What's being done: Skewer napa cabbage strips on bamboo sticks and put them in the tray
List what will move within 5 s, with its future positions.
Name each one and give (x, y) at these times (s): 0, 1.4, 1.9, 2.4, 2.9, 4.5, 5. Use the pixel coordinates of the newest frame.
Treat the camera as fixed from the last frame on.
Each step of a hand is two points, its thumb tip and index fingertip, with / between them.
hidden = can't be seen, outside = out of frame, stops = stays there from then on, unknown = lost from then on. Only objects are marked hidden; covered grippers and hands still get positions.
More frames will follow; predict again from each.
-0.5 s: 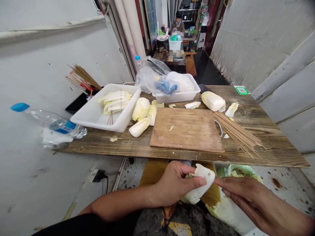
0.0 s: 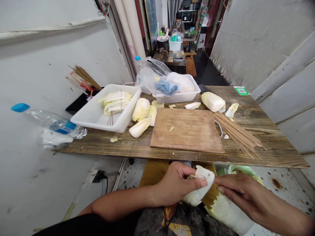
bamboo skewer with napa cabbage strips: (201, 185) (212, 180) (210, 172) (210, 173) (205, 148) hidden hidden
left hand: (210, 185)/(210, 189) (210, 173)/(207, 171) (208, 160)/(210, 155) (204, 152)/(205, 154) (170, 140)/(175, 142) (150, 125)/(152, 125) (152, 119)/(154, 120)
right hand: (218, 191)/(202, 184) (231, 186)/(231, 196) (226, 177)/(224, 185) (226, 175)/(225, 186) (224, 158)/(223, 168) unknown

